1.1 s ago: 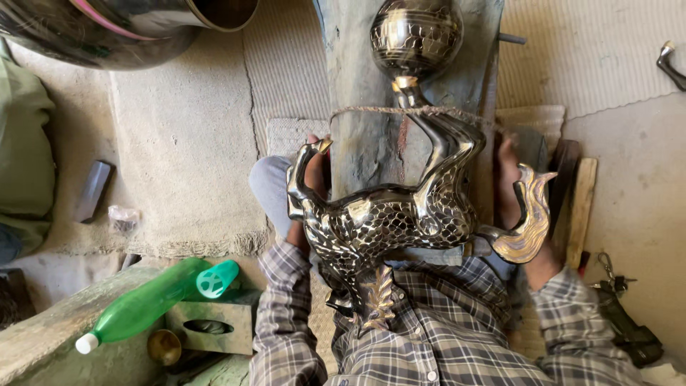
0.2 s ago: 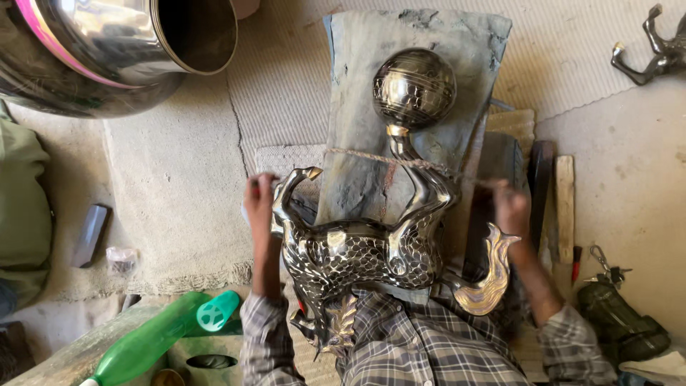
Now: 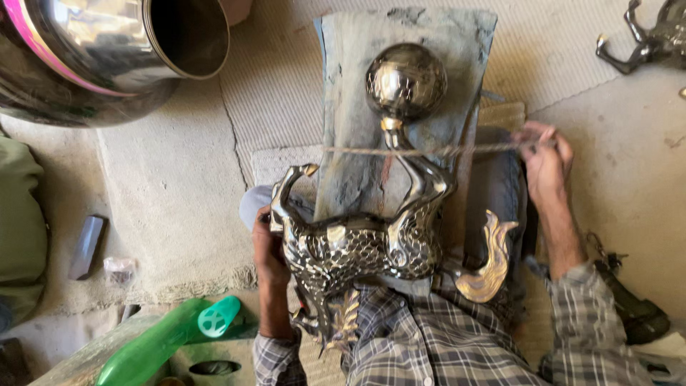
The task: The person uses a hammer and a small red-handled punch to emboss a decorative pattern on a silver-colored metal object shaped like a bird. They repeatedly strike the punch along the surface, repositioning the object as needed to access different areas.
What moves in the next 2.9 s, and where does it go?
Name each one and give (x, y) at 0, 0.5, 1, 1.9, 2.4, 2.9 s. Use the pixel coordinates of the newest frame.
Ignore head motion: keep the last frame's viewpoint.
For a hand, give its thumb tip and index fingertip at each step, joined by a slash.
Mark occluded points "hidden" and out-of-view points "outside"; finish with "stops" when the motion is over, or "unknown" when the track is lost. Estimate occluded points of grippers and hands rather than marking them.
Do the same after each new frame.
engraved metal horse statue on a ball: (367, 244) (360, 260) (366, 290) (373, 291) stops
thin rope loop: (429, 151) (427, 131) (440, 173) stops
small red-handled punch: hidden hidden hidden (415, 152) (439, 156) (433, 164)
dark wooden hammer stick: (535, 175) (535, 175) (535, 175) (535, 175) (600, 204) (587, 187)
left hand: (259, 206)/(274, 196) (272, 215)/(279, 215) (285, 253)/(286, 239) (415, 171)/(425, 144) (435, 164)/(452, 142) (427, 165)/(448, 153)
right hand: (545, 114)/(526, 111) (527, 169)/(540, 149) (491, 288)/(489, 251) (526, 232)/(550, 199) (584, 258)/(591, 219) (525, 249)/(564, 218)

